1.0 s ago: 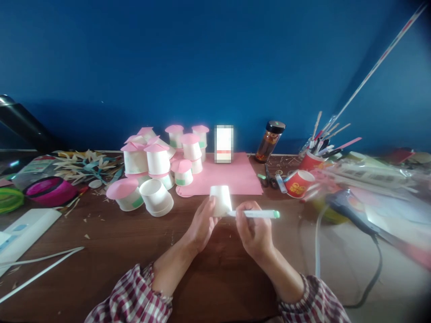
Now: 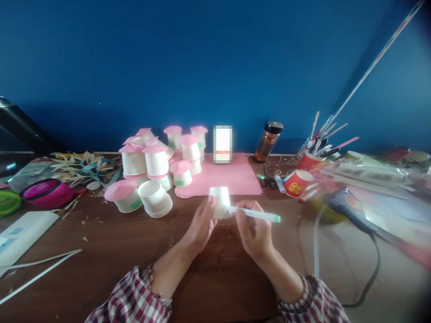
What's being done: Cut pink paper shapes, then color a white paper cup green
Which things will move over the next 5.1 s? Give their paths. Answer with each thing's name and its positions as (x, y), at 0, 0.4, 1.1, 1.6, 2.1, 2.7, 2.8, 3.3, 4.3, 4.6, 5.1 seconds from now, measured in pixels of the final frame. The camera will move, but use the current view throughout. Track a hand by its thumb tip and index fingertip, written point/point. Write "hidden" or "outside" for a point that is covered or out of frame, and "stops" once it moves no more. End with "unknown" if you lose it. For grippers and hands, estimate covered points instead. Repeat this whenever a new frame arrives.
left hand: (211, 197)/(224, 199) (212, 197)/(225, 198) (212, 198)/(222, 198) (212, 198)/(221, 193) (210, 197)/(220, 192) (209, 196)/(221, 194) (209, 196)/(221, 194) (208, 195)/(219, 196) (206, 194)/(212, 189) (207, 194)/(215, 192) (206, 193)/(214, 197)

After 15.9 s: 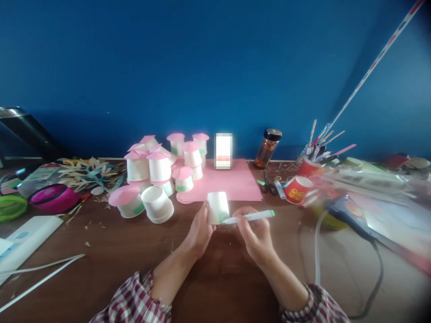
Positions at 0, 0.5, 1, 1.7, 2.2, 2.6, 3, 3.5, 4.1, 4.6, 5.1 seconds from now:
left hand: (208, 203)/(216, 207) (207, 202)/(216, 204) (205, 199)/(222, 203) (207, 200)/(227, 203) (207, 200)/(225, 204) (206, 201)/(224, 205) (206, 200)/(222, 205) (205, 199)/(222, 204) (209, 201)/(223, 208) stops

